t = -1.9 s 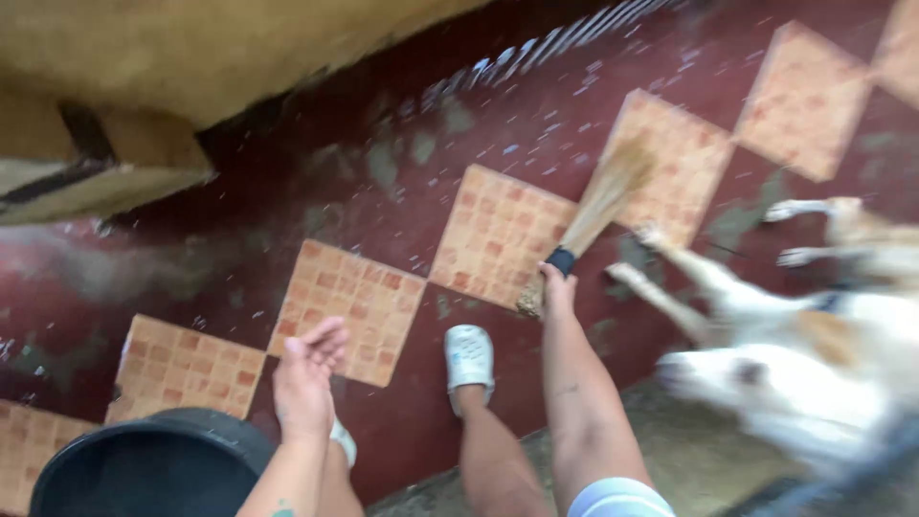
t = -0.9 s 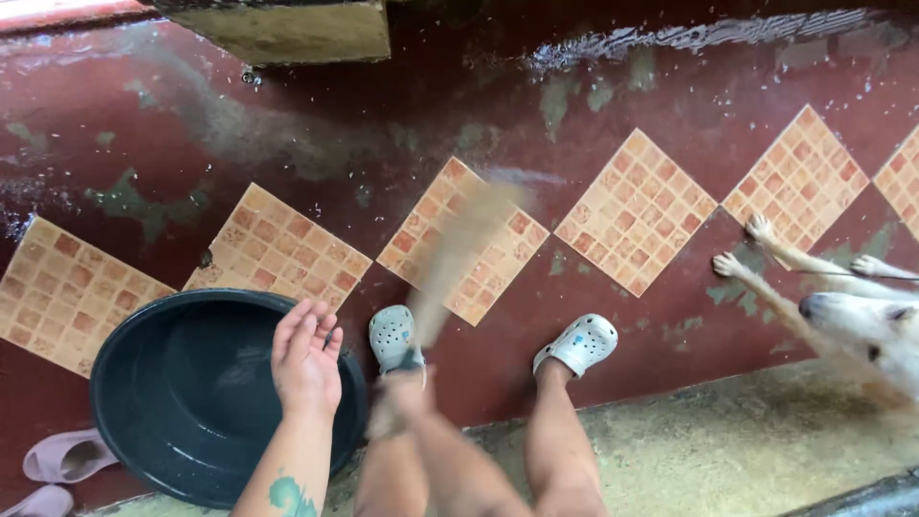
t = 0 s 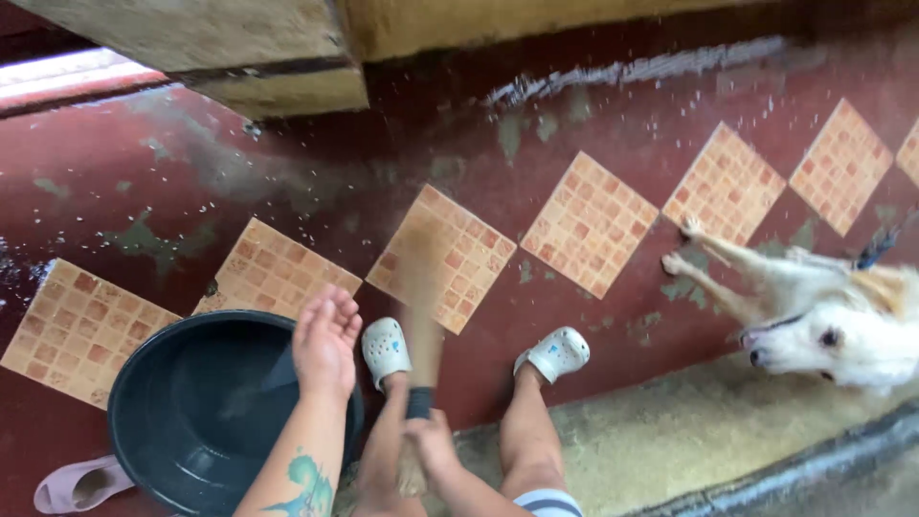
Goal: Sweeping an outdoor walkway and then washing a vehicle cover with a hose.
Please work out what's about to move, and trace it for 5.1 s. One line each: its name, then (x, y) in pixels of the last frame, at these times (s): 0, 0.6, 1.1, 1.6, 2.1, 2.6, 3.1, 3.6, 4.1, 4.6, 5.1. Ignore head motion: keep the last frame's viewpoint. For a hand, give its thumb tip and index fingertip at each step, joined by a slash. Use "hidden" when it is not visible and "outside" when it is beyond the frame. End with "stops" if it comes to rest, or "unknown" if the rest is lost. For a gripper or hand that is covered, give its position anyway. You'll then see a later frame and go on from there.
stick broom with black band: (421, 330) (266, 335) (233, 340) (270, 325) (377, 300) (816, 299) outside outside outside outside (887, 177)
black plastic basin: (230, 414) (230, 414) (217, 406) (210, 427) (268, 373) (461, 186) (733, 91) outside outside outside outside
left hand: (325, 302)/(327, 288) (227, 425)/(227, 421) (320, 431)/(327, 420) (294, 450)/(299, 446) (293, 462)/(302, 460) (388, 303)/(385, 302) (625, 98)/(627, 90) outside outside outside outside
right hand: (400, 422)/(411, 408) (322, 422)/(332, 392) (313, 413)/(313, 385) (347, 416)/(358, 365) (484, 468)/(475, 410) outside/(769, 490) outside outside outside outside/(916, 187) outside/(895, 102)

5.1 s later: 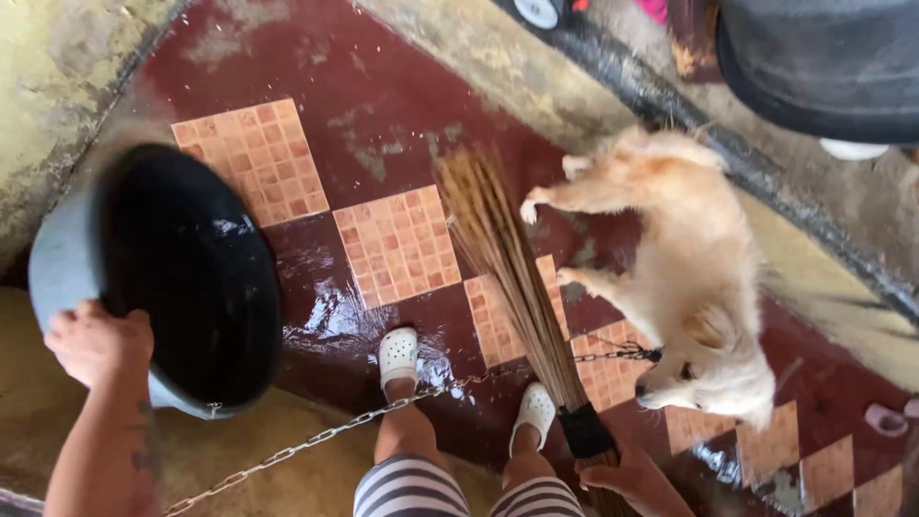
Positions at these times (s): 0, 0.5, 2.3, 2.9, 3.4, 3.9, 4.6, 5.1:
stick broom with black band: (528, 316) (579, 354) outside outside outside outside (654, 390) (708, 451)
black plastic basin: (158, 280) (355, 229) hidden outside outside outside hidden hidden
left hand: (138, 313)/(103, 318) (388, 241)/(374, 239) unknown
right hand: (585, 472)/(580, 429) (595, 510)/(598, 472) outside outside outside outside (659, 436)/(647, 425) (708, 507)/(706, 504)

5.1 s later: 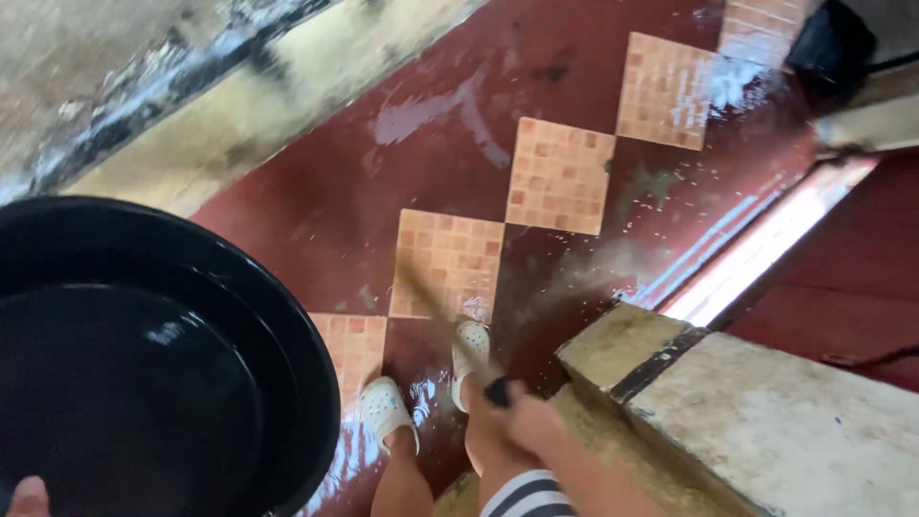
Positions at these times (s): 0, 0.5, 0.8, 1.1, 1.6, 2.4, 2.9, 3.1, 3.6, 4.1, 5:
stick broom with black band: (459, 345) (627, 299) (535, 300) (617, 331) (617, 291) (731, 185) (746, 239) (734, 239) (662, 200) (564, 254) (581, 228)
black plastic basin: hidden (222, 311) (299, 294) (296, 302) (333, 203) (248, 233) stops
red metal gate door: (840, 280) (840, 280) (840, 280) (840, 280) (840, 280) (840, 280) (840, 280) (840, 280) (840, 280) (853, 374) outside
right hand: (499, 410)/(515, 389) (612, 359)/(629, 357) (549, 363)/(565, 361) (599, 378)/(618, 389) (608, 350)/(618, 362) (712, 226)/(696, 242) (719, 250)/(693, 256) (708, 229)/(686, 232) (661, 162)/(657, 143) (596, 207)/(589, 199) (618, 179)/(613, 173)

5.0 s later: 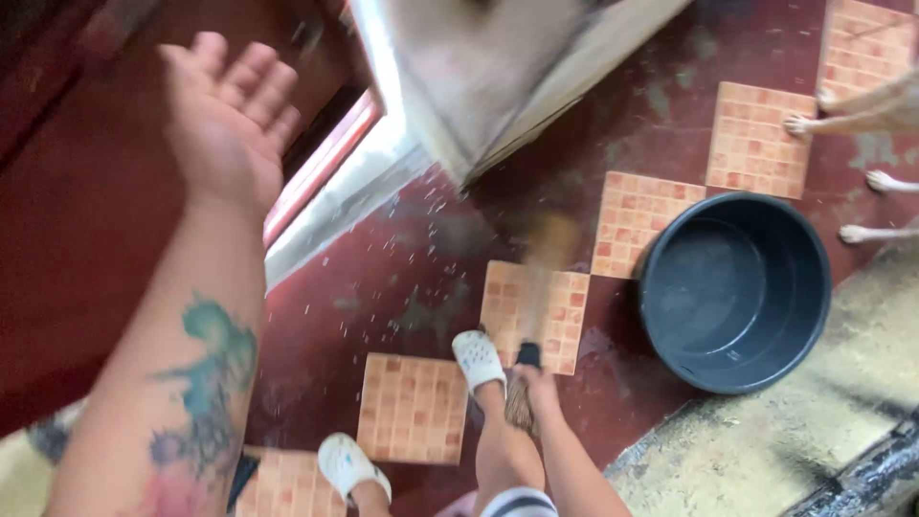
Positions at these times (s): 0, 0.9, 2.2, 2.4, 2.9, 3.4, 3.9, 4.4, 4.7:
stick broom with black band: (537, 316) (212, 430) (157, 462) (127, 514) outside (102, 366) (145, 278) (290, 200) (351, 178)
red metal gate door: (108, 201) outside outside outside outside outside (111, 188) stops
left hand: (156, 63)/(209, 37) outside outside outside outside outside (74, 381)/(5, 343) (261, 319)/(252, 275) (312, 305)/(307, 265)
right hand: (505, 368)/(504, 372) (258, 463)/(268, 456) (181, 506)/(199, 494) outside outside/(210, 483) (259, 401)/(275, 367) (332, 310)/(344, 280) (439, 245)/(449, 225) (469, 235)/(482, 214)

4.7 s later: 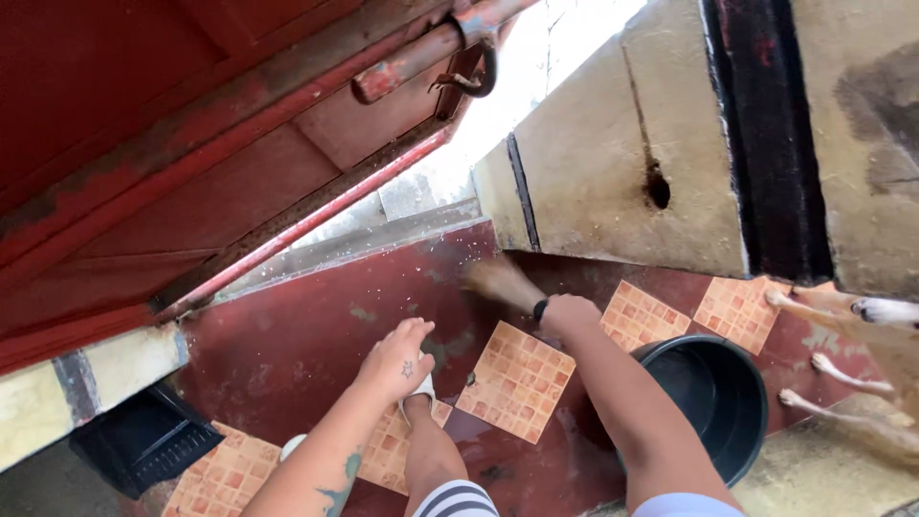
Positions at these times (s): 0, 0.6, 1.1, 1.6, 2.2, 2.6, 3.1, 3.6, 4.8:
stick broom with black band: (514, 290) (496, 332) (447, 311) (437, 336) (387, 320) (546, 315) (598, 286) (584, 321) hidden
left hand: (426, 357)/(427, 321) (448, 347)/(450, 317) (428, 337)/(430, 310) (395, 328)/(397, 305) (376, 319)/(364, 283) (461, 327)/(456, 296) (602, 306)/(609, 290) (544, 293)/(552, 281) outside
right hand: (543, 332)/(553, 316) (471, 345)/(466, 351) (424, 350)/(420, 353) (389, 361)/(394, 365) (381, 357)/(375, 363) (550, 314)/(541, 304) (614, 284)/(599, 268) (621, 277)/(594, 264) outside

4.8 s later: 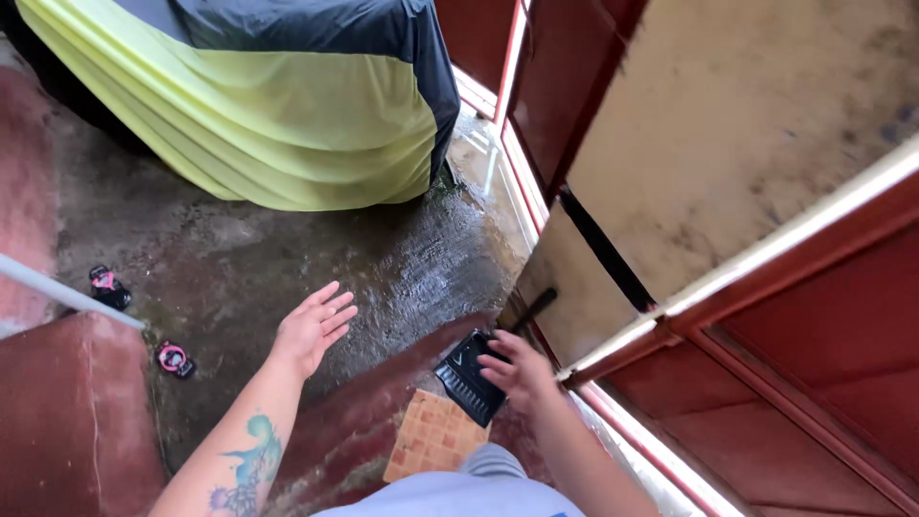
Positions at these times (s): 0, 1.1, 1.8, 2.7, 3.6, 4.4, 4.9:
left hand: (333, 308)/(338, 285) (398, 123)/(406, 117) outside outside outside outside (275, 7)/(273, 14)
right hand: (505, 337)/(496, 332) (470, 135)/(461, 140) outside outside outside outside outside

